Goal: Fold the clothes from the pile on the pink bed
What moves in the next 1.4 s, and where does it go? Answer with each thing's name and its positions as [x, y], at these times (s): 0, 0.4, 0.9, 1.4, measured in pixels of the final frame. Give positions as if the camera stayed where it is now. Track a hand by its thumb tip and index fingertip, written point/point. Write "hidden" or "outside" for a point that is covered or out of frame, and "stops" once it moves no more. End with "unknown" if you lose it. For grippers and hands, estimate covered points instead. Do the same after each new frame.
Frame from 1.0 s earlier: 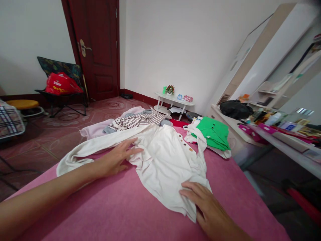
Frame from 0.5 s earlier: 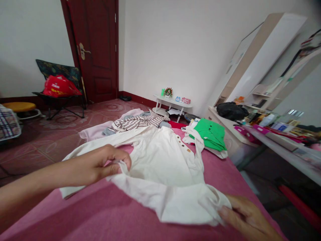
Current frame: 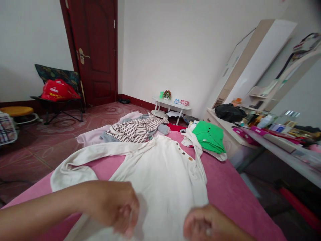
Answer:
white long-sleeved top with buttons: [160, 189] [167, 189] [168, 191] [158, 183]
left hand: [128, 227]/[134, 227] [165, 177]/[166, 164] [164, 178]/[166, 165] [142, 148]/[143, 138]

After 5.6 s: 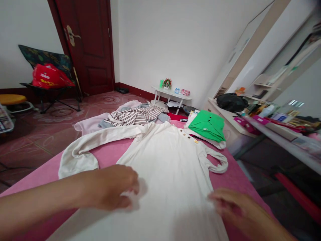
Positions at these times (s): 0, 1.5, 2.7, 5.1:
white long-sleeved top with buttons: [163, 181] [163, 181] [155, 168] [168, 178]
left hand: [126, 202]/[136, 195] [153, 132]/[159, 126] [118, 138]/[116, 138] unknown

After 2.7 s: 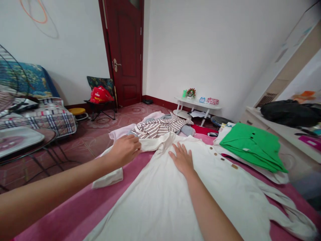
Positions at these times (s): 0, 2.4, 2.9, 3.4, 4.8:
white long-sleeved top with buttons: [178, 194] [195, 213] [204, 209] [198, 199] [202, 222]
right hand: [171, 152]/[174, 144] [194, 150]/[192, 145] [223, 155]/[216, 148] [213, 156]/[211, 152] [226, 213]/[246, 240]

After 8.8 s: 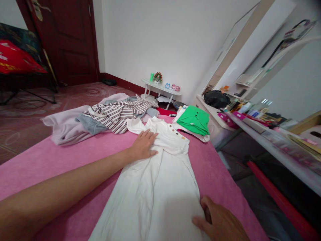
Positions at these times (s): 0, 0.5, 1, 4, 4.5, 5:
white long-sleeved top with buttons: [158, 179] [159, 177] [152, 170] [149, 165] [148, 171] [155, 159]
left hand: [157, 152]/[159, 136] [170, 122]/[165, 125] [145, 117]/[139, 121] unknown

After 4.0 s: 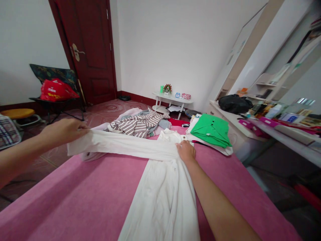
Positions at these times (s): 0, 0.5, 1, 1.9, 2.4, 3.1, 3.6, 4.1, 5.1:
white long-sleeved top with buttons: [165, 184] [163, 192] [170, 180] [166, 184] [159, 208] [159, 208] [160, 196] [174, 155] [168, 192]
right hand: [177, 144]/[182, 144] [173, 146]/[181, 144] [181, 145]/[180, 145] [183, 144]/[184, 143] [183, 150]/[180, 143] [182, 194]/[171, 189] outside unknown

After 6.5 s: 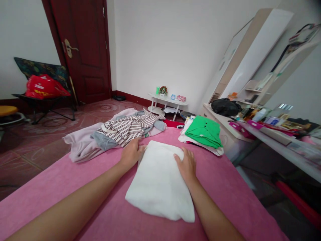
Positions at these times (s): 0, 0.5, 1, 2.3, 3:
left hand: [144, 147]/[142, 142] [140, 150]/[142, 144] [146, 145]/[143, 151] [153, 150]/[157, 149] [151, 145]/[150, 139]
right hand: [177, 155]/[181, 148] [144, 150]/[148, 144] [161, 150]/[160, 147] [170, 147]/[169, 146] [151, 152]/[149, 141]

